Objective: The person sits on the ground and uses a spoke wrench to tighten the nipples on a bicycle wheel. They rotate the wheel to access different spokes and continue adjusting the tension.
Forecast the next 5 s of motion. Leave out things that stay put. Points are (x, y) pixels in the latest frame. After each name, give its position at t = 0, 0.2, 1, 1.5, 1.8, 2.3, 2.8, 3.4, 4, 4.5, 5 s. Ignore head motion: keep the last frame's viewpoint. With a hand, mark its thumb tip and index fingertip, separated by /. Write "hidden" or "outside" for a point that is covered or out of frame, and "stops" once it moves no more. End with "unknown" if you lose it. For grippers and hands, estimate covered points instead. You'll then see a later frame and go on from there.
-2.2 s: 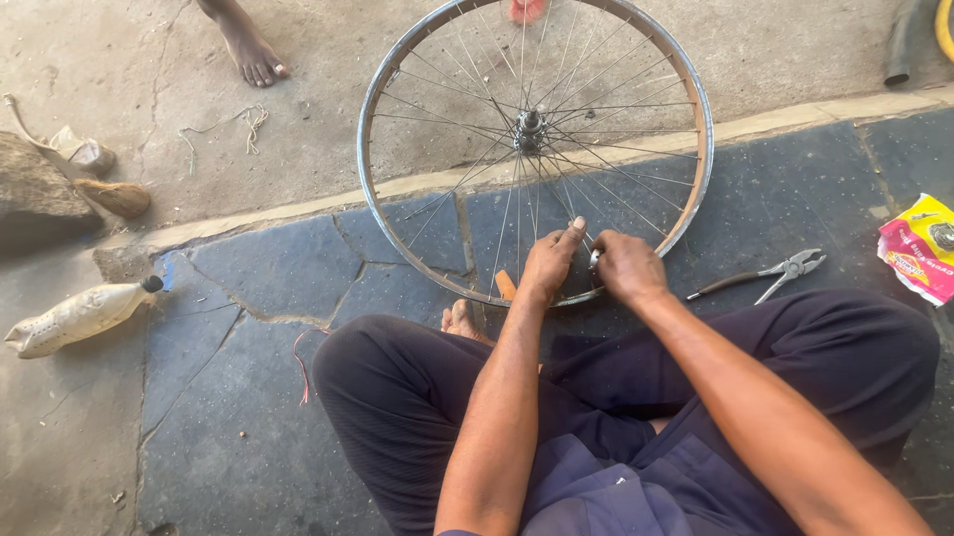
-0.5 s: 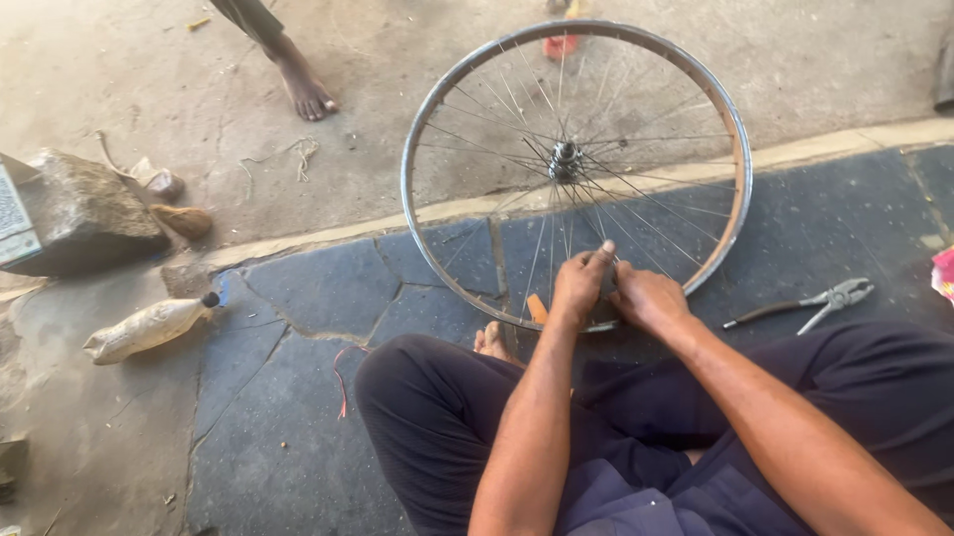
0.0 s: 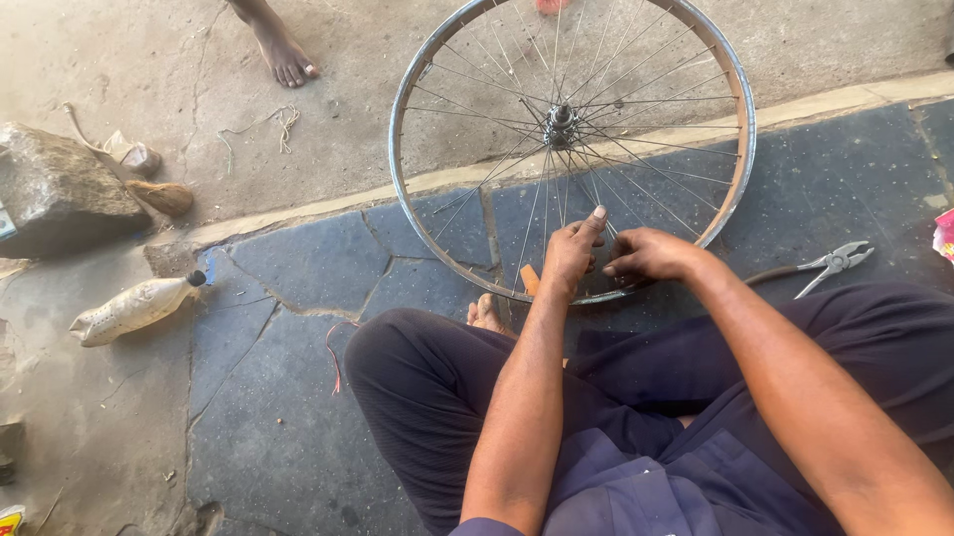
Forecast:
metal spoked bicycle wheel: (560, 128) (560, 128) (560, 129) (558, 127) (560, 128) (560, 128) (561, 129) (557, 132) (550, 136) (547, 148) (548, 147)
small round metal spoke wrench: (619, 271) (618, 271) (615, 271) (612, 272) (602, 257) (613, 265) (622, 271) (619, 259) (617, 266) stops
right hand: (607, 268)/(614, 265) (604, 271)/(622, 262) (609, 258)/(617, 250) (619, 262)/(606, 242) (604, 265)/(612, 245) (610, 269)/(614, 244) (623, 259)/(616, 256) (612, 264)/(618, 262) (602, 273)/(610, 258) (613, 268)/(614, 244) (610, 270)/(619, 245)

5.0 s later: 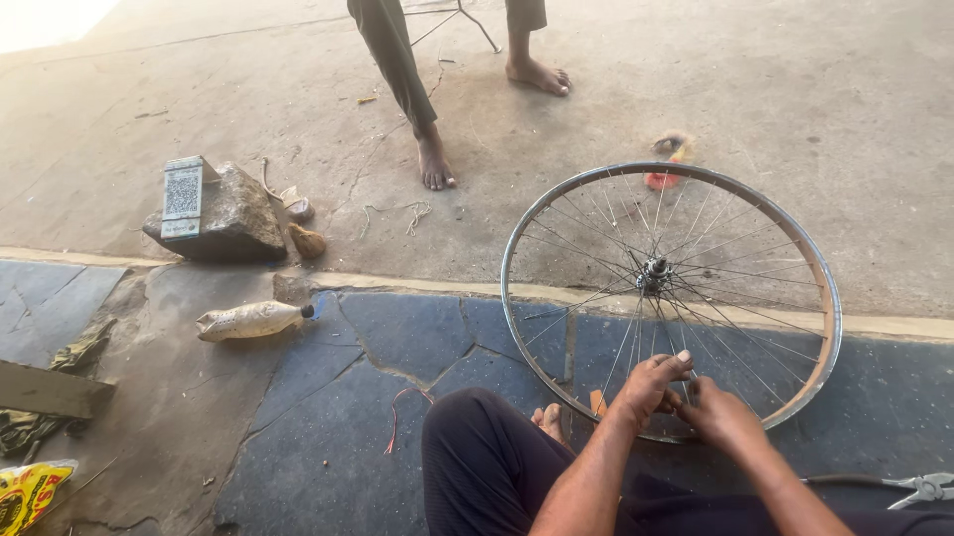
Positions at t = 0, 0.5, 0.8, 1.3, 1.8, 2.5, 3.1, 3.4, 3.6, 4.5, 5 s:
metal spoked bicycle wheel: (654, 277) (655, 281) (647, 283) (654, 284) (666, 297) stops
small round metal spoke wrench: (690, 406) (689, 420) (680, 413) (664, 430) (672, 440) (675, 440) (677, 439) (679, 440) (686, 429) (683, 424) (692, 430)
left hand: (684, 355)/(687, 365) (683, 351)/(688, 359) (681, 355)/(676, 359) (690, 367)/(670, 373) (697, 383)/(674, 382) (698, 384)/(670, 380) (698, 383)/(675, 383) (699, 384)/(676, 381) stops
right hand: (684, 407)/(696, 387) (687, 408)/(701, 397) (676, 414)/(684, 411) (666, 423)/(663, 412) (673, 430)/(665, 425) (683, 425)/(680, 422) (686, 427)/(687, 424) (688, 418)/(689, 415) (690, 411)/(692, 412) (689, 404)/(690, 412) (685, 403)/(683, 414)

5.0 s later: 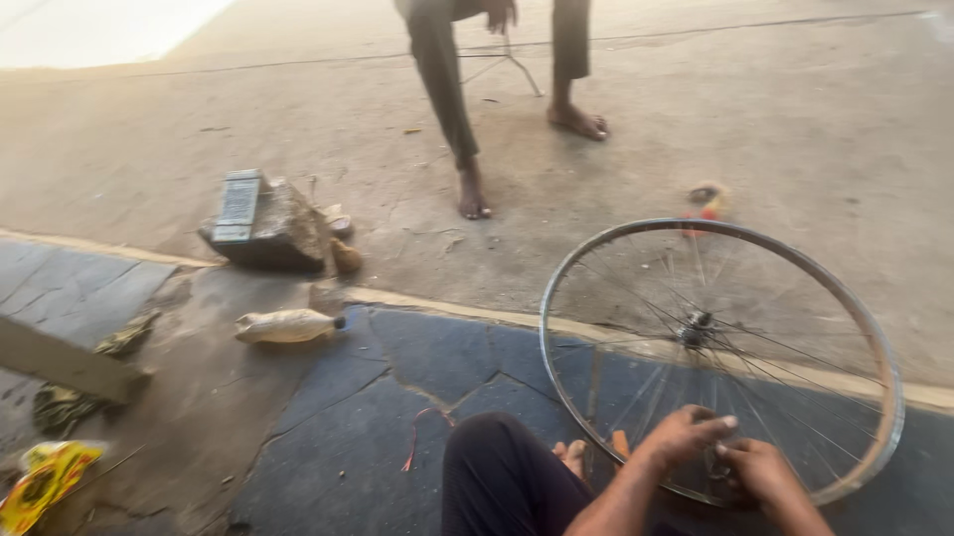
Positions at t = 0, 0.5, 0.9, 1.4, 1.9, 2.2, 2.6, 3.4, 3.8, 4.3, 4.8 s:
metal spoked bicycle wheel: (698, 331) (700, 330) (699, 328) (695, 326) (695, 323) (694, 324) (695, 322) (707, 315) (711, 306) stops
small round metal spoke wrench: (720, 473) (713, 477) (707, 481) (713, 475) (718, 465) (708, 476) (707, 474) (702, 467) (713, 454) stops
left hand: (727, 421)/(701, 415) (729, 419)/(705, 416) (730, 415)/(708, 414) (729, 411)/(709, 411) (731, 411)/(711, 412) (729, 411)/(709, 410) (728, 409)/(712, 407) (734, 402)/(710, 392) (734, 389)/(720, 388) stops
right hand: (714, 444)/(710, 456) (699, 458)/(698, 465) (709, 467)/(702, 471) (712, 442)/(709, 447) (721, 442)/(711, 446) (708, 454)/(701, 456) (698, 456)/(702, 465) (700, 450)/(705, 444) (719, 446)/(711, 447) (718, 441)/(708, 435) (726, 441)/(713, 437)

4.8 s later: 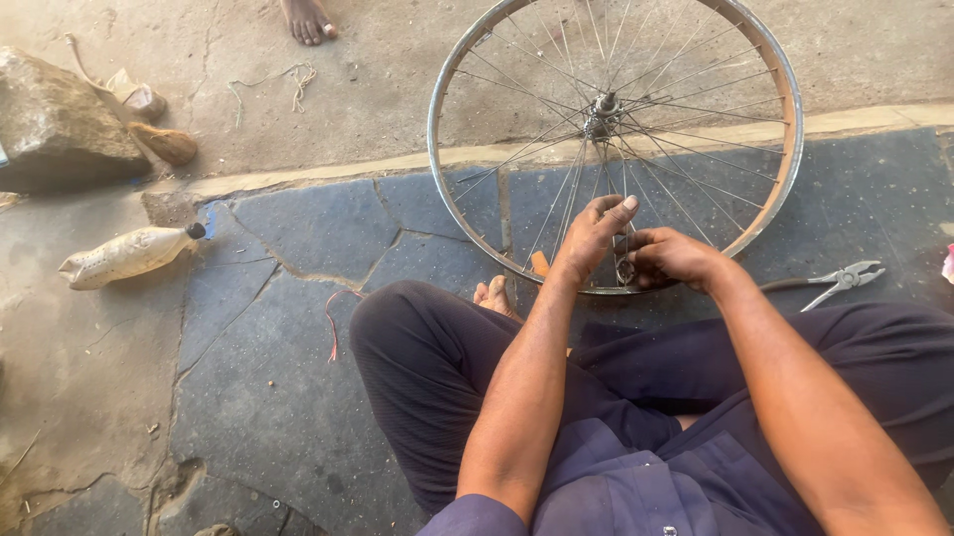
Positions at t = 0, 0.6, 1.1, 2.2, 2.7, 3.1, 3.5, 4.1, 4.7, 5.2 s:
small round metal spoke wrench: (625, 271) (622, 264) (623, 267) hidden (617, 254) (615, 250) (622, 256) (621, 261) (619, 266) (622, 274)
right hand: (631, 255)/(619, 254) (628, 251)/(619, 232) (622, 255)/(615, 250) (611, 263)/(623, 244) (613, 258)/(613, 249) (610, 258)/(608, 232) (612, 259)/(612, 258) (612, 258)/(623, 237) (609, 260)/(611, 243) (619, 267)/(617, 266)

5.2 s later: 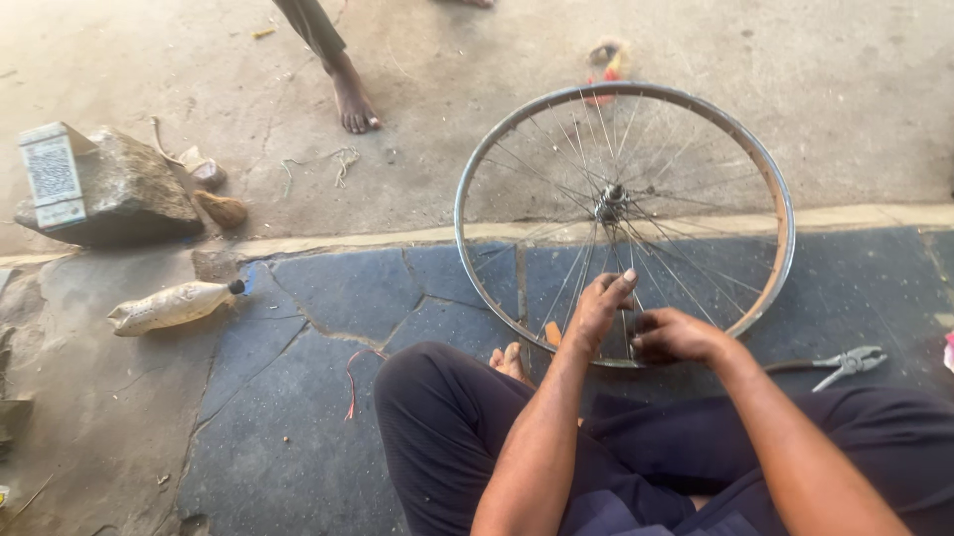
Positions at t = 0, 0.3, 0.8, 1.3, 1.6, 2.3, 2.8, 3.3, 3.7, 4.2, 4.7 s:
small round metal spoke wrench: (635, 345) (635, 346) (634, 347) (625, 354) (615, 353) (684, 294) (685, 328) (679, 333) (674, 336) (668, 341) (659, 333)
left hand: (633, 275)/(629, 279) (633, 277)/(630, 286) (631, 282)/(628, 287) (619, 280)/(622, 287) (596, 269)/(606, 273) (623, 280)/(610, 286) (634, 284)/(610, 273) (634, 287)/(610, 277) (633, 284)/(609, 273) (627, 280)/(604, 270) (625, 280)/(604, 270)
right hand: (631, 338)/(629, 338) (619, 341)/(628, 327) (631, 340)/(626, 324) (617, 343)/(614, 342) (614, 339)/(608, 334) (691, 291)/(684, 277) (674, 321)/(679, 320) (673, 328)/(681, 323) (671, 329)/(672, 326) (652, 334)/(647, 320) (649, 337)/(667, 322)

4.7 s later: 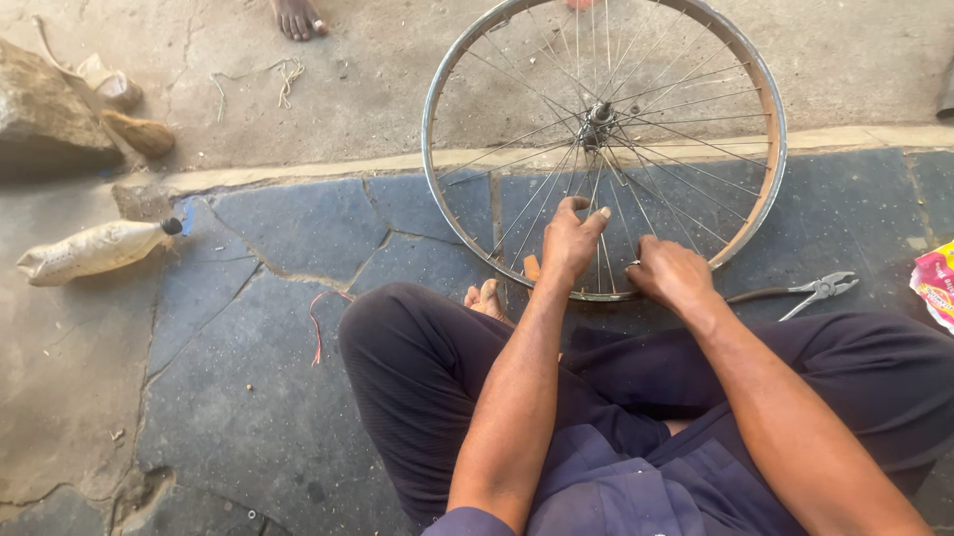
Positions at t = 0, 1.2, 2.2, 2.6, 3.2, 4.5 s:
metal spoked bicycle wheel: (596, 127) (595, 125) (630, 115) (626, 124) (617, 143) (615, 145)
small round metal spoke wrench: (637, 266) (616, 273) (636, 247) (624, 286) (602, 301) (605, 311)
left hand: (606, 211)/(583, 201) (604, 216)/(581, 207) (660, 203)/(654, 185) (613, 233)/(609, 204) (598, 249)/(586, 226) (589, 243)/(577, 233)
right hand: (627, 271)/(645, 255) (620, 272)/(604, 246) (637, 245)/(659, 231) (635, 281)/(615, 256) (612, 300)/(616, 280) (607, 307)/(593, 293)

